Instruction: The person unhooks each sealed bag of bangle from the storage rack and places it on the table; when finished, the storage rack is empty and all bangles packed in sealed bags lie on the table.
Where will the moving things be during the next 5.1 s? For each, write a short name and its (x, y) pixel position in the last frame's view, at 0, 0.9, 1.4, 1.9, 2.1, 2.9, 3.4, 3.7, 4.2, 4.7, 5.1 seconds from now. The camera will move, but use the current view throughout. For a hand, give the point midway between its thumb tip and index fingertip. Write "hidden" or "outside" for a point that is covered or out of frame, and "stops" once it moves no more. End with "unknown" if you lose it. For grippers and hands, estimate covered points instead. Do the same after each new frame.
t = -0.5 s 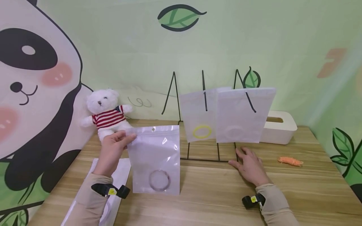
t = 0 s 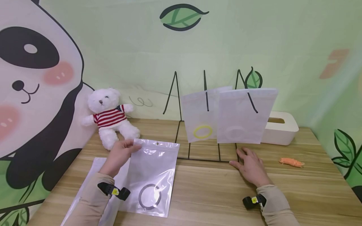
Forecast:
sealed bag with dark bangle: (151, 177) (147, 188) (147, 190) (165, 200) stops
left hand: (142, 144) (138, 152) (141, 155) (158, 142) (171, 139) (184, 110) (184, 105) (187, 104) (192, 104) stops

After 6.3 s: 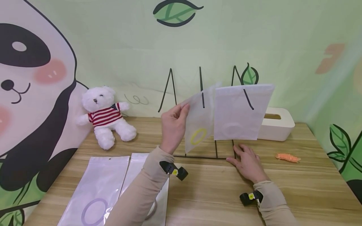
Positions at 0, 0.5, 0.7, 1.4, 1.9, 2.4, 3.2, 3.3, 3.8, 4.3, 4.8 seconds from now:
sealed bag with yellow bangle: (200, 119) (200, 121) (200, 122) (200, 125) (199, 126) (200, 128) (199, 131) (198, 133) (197, 146) (193, 180) (194, 188)
left hand: (188, 104) (188, 106) (187, 106) (187, 110) (186, 112) (187, 114) (185, 117) (185, 118) (179, 131) (176, 143) (177, 156)

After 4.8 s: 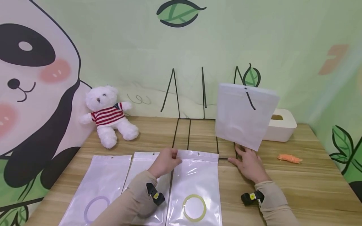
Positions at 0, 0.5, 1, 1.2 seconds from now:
left hand: (178, 155) (181, 169) (178, 153) unknown

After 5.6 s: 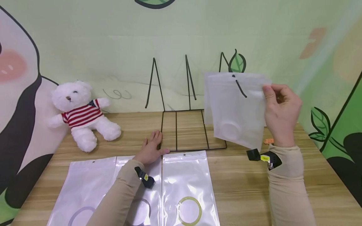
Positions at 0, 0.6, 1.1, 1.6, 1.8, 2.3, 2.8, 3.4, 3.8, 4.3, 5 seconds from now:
sealed bag with pale white bangle: (238, 110) (240, 112) (242, 114) (244, 117) (244, 118) (246, 120) (248, 122) (250, 123) (251, 124) (250, 124) (252, 126)
right hand: (256, 89) (258, 89) (259, 91) (261, 92) (262, 93) (263, 95) (265, 96) (267, 97) (269, 97) (271, 97) (274, 100)

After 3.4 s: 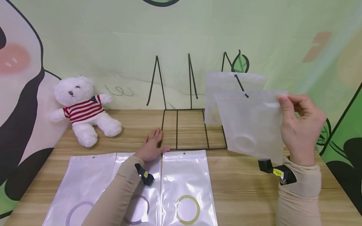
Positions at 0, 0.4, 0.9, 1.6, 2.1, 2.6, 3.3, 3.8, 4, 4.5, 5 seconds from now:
sealed bag with pale white bangle: (252, 124) (253, 125) (252, 125) (254, 127) (251, 133) (246, 147) (247, 151) (244, 163) (245, 168) (241, 177) (240, 179)
right hand: (270, 98) (272, 99) (273, 99) (276, 101) (273, 107) (256, 119) (255, 126) (251, 137) (250, 140) (248, 149) (245, 149)

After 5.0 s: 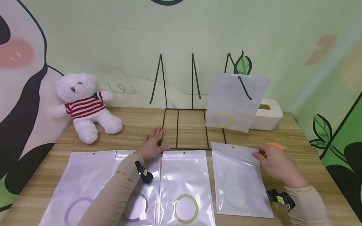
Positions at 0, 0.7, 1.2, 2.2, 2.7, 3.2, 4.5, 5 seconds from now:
sealed bag with pale white bangle: (239, 180) (236, 181) (235, 184) stops
right hand: (245, 150) (241, 147) (242, 149) (241, 148) (238, 147) (252, 123) (262, 90) (253, 90)

